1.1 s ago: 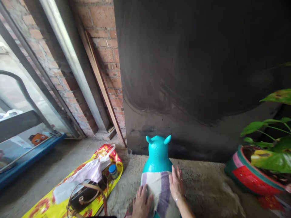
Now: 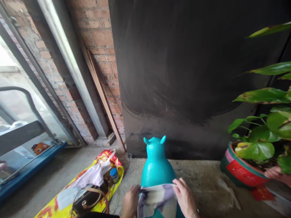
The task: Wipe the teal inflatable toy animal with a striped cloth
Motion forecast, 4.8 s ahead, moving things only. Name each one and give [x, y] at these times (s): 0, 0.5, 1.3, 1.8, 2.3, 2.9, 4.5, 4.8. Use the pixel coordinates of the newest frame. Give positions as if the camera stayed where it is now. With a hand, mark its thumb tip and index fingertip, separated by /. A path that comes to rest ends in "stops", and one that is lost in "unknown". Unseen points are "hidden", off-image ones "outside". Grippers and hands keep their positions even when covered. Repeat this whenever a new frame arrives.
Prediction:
white and purple striped cloth: [157, 199] [157, 168] [160, 189] [159, 183] [159, 192] [157, 182] [156, 177] [157, 190]
left hand: [138, 189]/[143, 190] [134, 163]/[137, 160] [155, 189]/[153, 177] [156, 185]/[153, 174] [156, 199]/[151, 187] [152, 189]/[148, 179] unknown
right hand: [175, 185]/[173, 184] [175, 159]/[174, 162] [165, 183]/[167, 174] [164, 177]/[166, 169] [163, 201]/[161, 190] [158, 191]/[157, 180] [154, 182]/[152, 172] [156, 207]/[154, 191]

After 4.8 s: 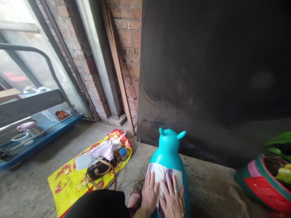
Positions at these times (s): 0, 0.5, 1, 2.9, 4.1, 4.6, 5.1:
white and purple striped cloth: [163, 180] [159, 175] [160, 189] [162, 189] [169, 169] [170, 182] [167, 173]
left hand: [156, 183]/[152, 173] [152, 178]/[149, 172] [151, 198]/[148, 189] [154, 192]/[152, 180] [167, 172]/[168, 161] [167, 188]/[172, 179] [161, 177]/[162, 167]
right hand: [161, 196]/[160, 180] [157, 184]/[153, 172] [160, 205]/[155, 190] [166, 204]/[166, 188] [177, 162]/[177, 157] unknown

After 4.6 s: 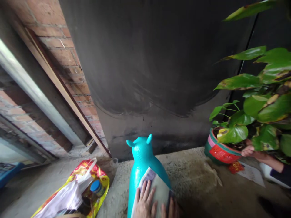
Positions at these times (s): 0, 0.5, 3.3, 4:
white and purple striped cloth: [154, 194] [150, 185] [145, 188] [149, 203]
left hand: [152, 202]/[155, 189] [145, 194]/[144, 181] [138, 193]/[133, 187] [141, 214]/[136, 205]

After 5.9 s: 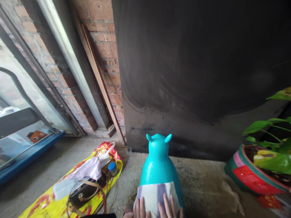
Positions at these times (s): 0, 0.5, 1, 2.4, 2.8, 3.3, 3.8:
white and purple striped cloth: hidden [156, 179] [160, 197] [166, 197] [164, 192] [162, 192] [160, 184]

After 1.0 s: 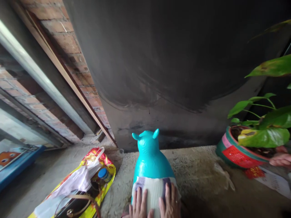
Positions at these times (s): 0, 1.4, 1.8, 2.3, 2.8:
white and purple striped cloth: [155, 194] [160, 194] [158, 188] [156, 190] [153, 182]

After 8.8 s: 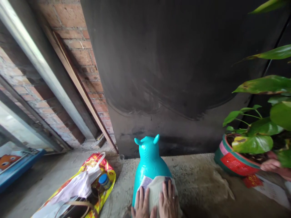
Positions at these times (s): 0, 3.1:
left hand: [152, 206]/[146, 189] [145, 194]/[139, 187]
right hand: [161, 193]/[163, 183] [149, 202]/[145, 189]

